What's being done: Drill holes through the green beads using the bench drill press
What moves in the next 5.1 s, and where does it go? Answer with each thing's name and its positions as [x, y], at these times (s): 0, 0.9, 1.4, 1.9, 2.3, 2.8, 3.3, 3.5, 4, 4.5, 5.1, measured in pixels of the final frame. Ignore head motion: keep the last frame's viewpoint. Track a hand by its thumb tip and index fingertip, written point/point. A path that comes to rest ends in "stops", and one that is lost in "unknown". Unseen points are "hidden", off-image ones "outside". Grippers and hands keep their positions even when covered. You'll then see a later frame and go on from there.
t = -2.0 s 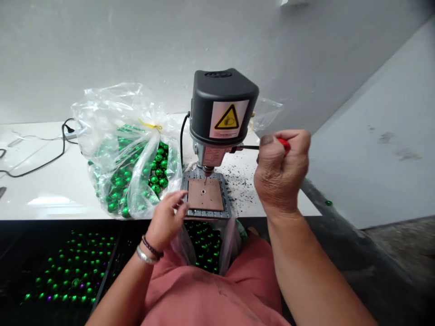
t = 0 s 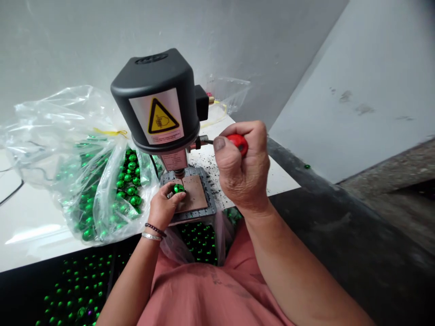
drill press lever with red knob: [237, 144] [233, 167] [232, 176] [237, 145] [237, 129] [236, 131] [237, 135] [236, 137] [237, 139] [238, 141] [238, 143]
shiny green bead: [178, 189] [185, 189] [186, 189] [185, 191] [185, 217] hidden hidden hidden hidden hidden hidden
shiny green bead: hidden hidden hidden hidden hidden hidden [150, 195] [165, 194] [179, 190] [183, 188] [183, 188]
shiny green bead: hidden hidden hidden hidden hidden hidden [145, 212] [162, 211] hidden hidden hidden
left hand: [184, 193]/[179, 186] [190, 194]/[186, 182] [189, 194]/[186, 183] [189, 194]/[184, 185] [185, 218]/[180, 201] [140, 192]/[136, 183] [145, 192]/[150, 183] [168, 195]/[168, 189] [183, 194]/[179, 184] [185, 192]/[184, 181] [185, 192]/[182, 182]
right hand: [219, 138]/[223, 141] [219, 163]/[224, 162] [218, 172]/[221, 165] [219, 144]/[221, 146] [219, 123]/[222, 131] [218, 125]/[223, 133] [218, 127]/[223, 135] [219, 130]/[224, 135] [219, 133]/[223, 135] [220, 136]/[223, 138] [218, 137]/[224, 139]

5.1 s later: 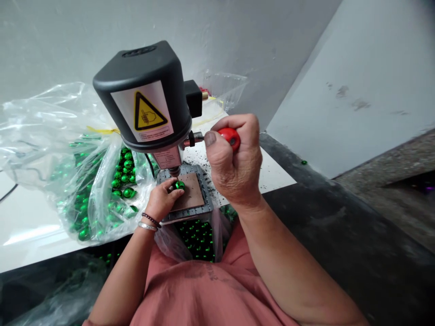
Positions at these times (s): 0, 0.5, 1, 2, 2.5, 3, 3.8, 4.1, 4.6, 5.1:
drill press lever with red knob: [229, 139] [227, 157] [224, 171] [226, 106] [226, 112] [227, 117] [228, 135] [226, 164] [225, 173] [227, 116]
shiny green bead: [179, 186] [181, 187] [181, 187] [186, 218] hidden hidden hidden hidden hidden hidden
shiny green bead: hidden hidden hidden hidden [169, 212] [172, 192] [181, 187] [181, 187] [181, 188] [179, 191]
left hand: [181, 190]/[178, 180] [184, 192]/[181, 182] [184, 192]/[182, 182] [188, 223]/[186, 210] [167, 204]/[170, 201] [176, 192]/[174, 188] [184, 191]/[180, 182] [184, 191]/[181, 181] [184, 192]/[181, 181] [183, 196]/[181, 191]
right hand: [209, 133]/[215, 135] [209, 151]/[216, 153] [211, 168]/[214, 163] [204, 93]/[214, 113] [207, 100]/[214, 117] [206, 108]/[214, 119] [209, 129]/[216, 134] [210, 159]/[216, 159] [211, 174]/[212, 167] [210, 108]/[213, 121]

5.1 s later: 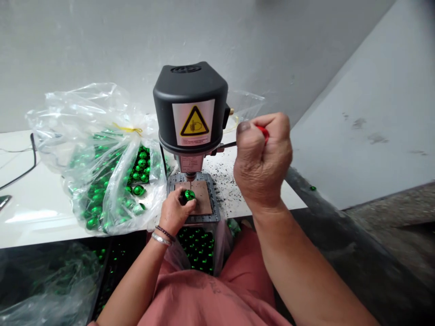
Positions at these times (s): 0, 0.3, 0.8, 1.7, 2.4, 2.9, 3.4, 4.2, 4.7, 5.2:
drill press lever with red knob: [262, 133] [262, 135] [260, 139] [261, 145] [253, 175] [247, 185] [261, 131] [259, 140] [257, 141] [258, 146]
shiny green bead: [189, 196] [194, 241] hidden hidden hidden hidden hidden hidden hidden hidden
shiny green bead: hidden hidden [145, 188] [187, 190] [191, 192] [192, 192] [187, 195] hidden hidden hidden
left hand: [193, 202]/[191, 196] [188, 219]/[187, 204] [147, 190]/[144, 183] [191, 194]/[188, 186] [195, 197]/[194, 187] [194, 197]/[193, 186] [192, 200]/[191, 195] [149, 175]/[144, 171] unknown
right hand: [247, 124]/[246, 136] [244, 126]/[244, 137] [244, 131]/[246, 139] [246, 136]/[244, 141] [236, 165]/[242, 168] [232, 181]/[236, 175] [246, 128]/[245, 138] [241, 132]/[242, 136] [241, 135]/[242, 140] [241, 137]/[243, 141]

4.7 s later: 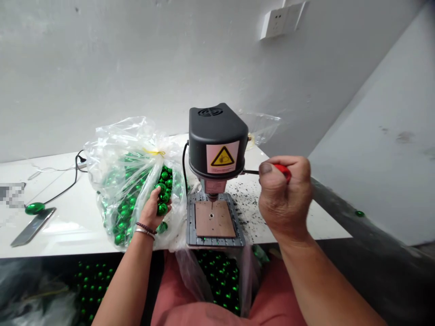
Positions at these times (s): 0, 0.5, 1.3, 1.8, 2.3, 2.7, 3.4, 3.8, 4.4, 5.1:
drill press lever with red knob: [281, 170] [282, 174] [281, 160] [268, 129] [268, 130] [270, 130] [273, 133] [282, 192] [275, 209] [284, 152]
shiny green bead: hidden [158, 194] [203, 226] [203, 226] [202, 213] [208, 209] [212, 212] [212, 212] [213, 214] [210, 216]
shiny green bead: hidden [158, 215] [189, 251] [191, 250] [196, 235] hidden hidden hidden hidden hidden
right hand: [265, 165]/[265, 167] [265, 167]/[266, 169] [265, 152]/[266, 160] [249, 120]/[262, 138] [251, 119]/[262, 137] [251, 119]/[263, 136] [258, 121]/[266, 138] [262, 184]/[271, 189] [259, 203]/[265, 197] [268, 144]/[267, 155]

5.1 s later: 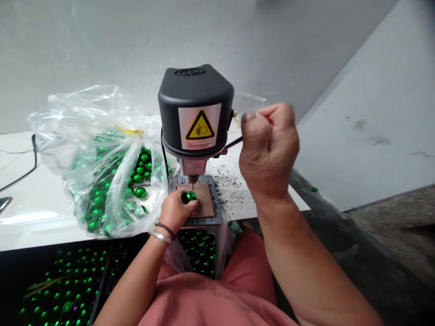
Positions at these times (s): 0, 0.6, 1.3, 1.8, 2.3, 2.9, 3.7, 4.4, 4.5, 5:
drill press lever with red knob: [268, 121] [267, 124] [268, 129] [268, 131] [269, 134] [268, 138] [267, 144] [255, 180] [254, 184] [246, 192]
shiny green bead: hidden [178, 215] [184, 209] [181, 196] [187, 193] [188, 192] [193, 193] stops
left hand: [194, 201]/[190, 196] [171, 194]/[181, 202] [191, 212]/[183, 203] [188, 195]/[183, 193] [193, 196]/[188, 190] [192, 197]/[188, 187] [197, 198]/[195, 186] stops
right hand: [252, 111]/[250, 127] [251, 111]/[251, 126] [253, 118]/[250, 129] [253, 122]/[251, 131] [252, 124]/[253, 133] [250, 129]/[251, 136] [246, 137]/[252, 140] [239, 175]/[245, 174] [239, 178]/[244, 176] [233, 191]/[238, 183]

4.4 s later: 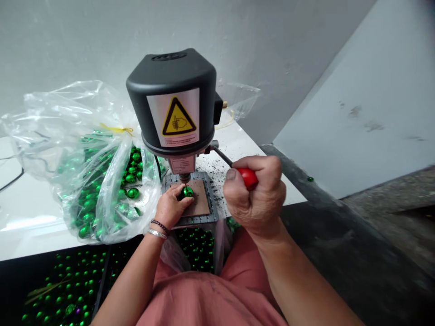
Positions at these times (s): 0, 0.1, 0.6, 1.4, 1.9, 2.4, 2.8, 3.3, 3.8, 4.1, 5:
drill press lever with red knob: [246, 177] [244, 181] [238, 190] [243, 92] [245, 92] [247, 92] [249, 94] [251, 98] [253, 100] [254, 100] [256, 126]
shiny green bead: [188, 193] [188, 193] [188, 193] [191, 239] hidden hidden hidden hidden hidden hidden hidden
shiny green bead: hidden hidden hidden hidden hidden [131, 179] [176, 199] [174, 194] [180, 192] [182, 192] [187, 192]
shiny green bead: hidden hidden hidden hidden hidden [132, 195] [165, 206] [171, 213] hidden hidden hidden
left hand: [191, 197]/[190, 185] [191, 197]/[188, 185] [191, 198]/[188, 186] [193, 250]/[198, 223] [139, 186]/[133, 184] [132, 178]/[134, 171] [183, 206]/[176, 191] [180, 198]/[173, 185] [183, 198]/[180, 190] [184, 198]/[181, 187] [192, 198]/[188, 195]
right hand: [229, 173]/[235, 171] [229, 176]/[234, 173] [225, 189]/[228, 181] [225, 79]/[229, 100] unknown

